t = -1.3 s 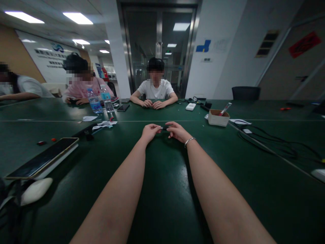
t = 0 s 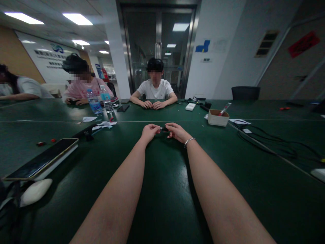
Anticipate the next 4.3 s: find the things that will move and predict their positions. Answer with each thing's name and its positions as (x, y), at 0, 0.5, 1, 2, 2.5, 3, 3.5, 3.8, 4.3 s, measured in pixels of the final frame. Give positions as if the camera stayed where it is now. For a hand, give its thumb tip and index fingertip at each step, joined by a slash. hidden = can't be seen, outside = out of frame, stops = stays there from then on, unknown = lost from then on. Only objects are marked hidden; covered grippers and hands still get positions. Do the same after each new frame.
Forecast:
left hand: (161, 126)/(160, 128) (161, 127)/(161, 129) (160, 125)/(158, 134) (160, 126)/(160, 131) (158, 124)/(157, 132) (159, 125)/(158, 133) (158, 125)/(158, 134) (159, 125)/(158, 134) (160, 126)/(160, 132)

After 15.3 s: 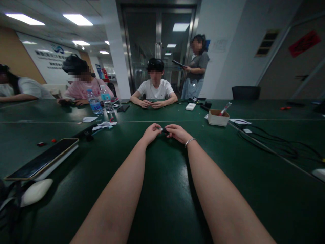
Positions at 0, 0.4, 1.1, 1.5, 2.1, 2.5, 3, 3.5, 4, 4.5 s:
left hand: (162, 130)/(161, 128) (162, 129)/(161, 128) (163, 128)/(162, 128) (163, 130)/(162, 128) (163, 129)/(161, 128) (163, 130)/(162, 129) (161, 126)/(160, 134) (160, 125)/(159, 134) stops

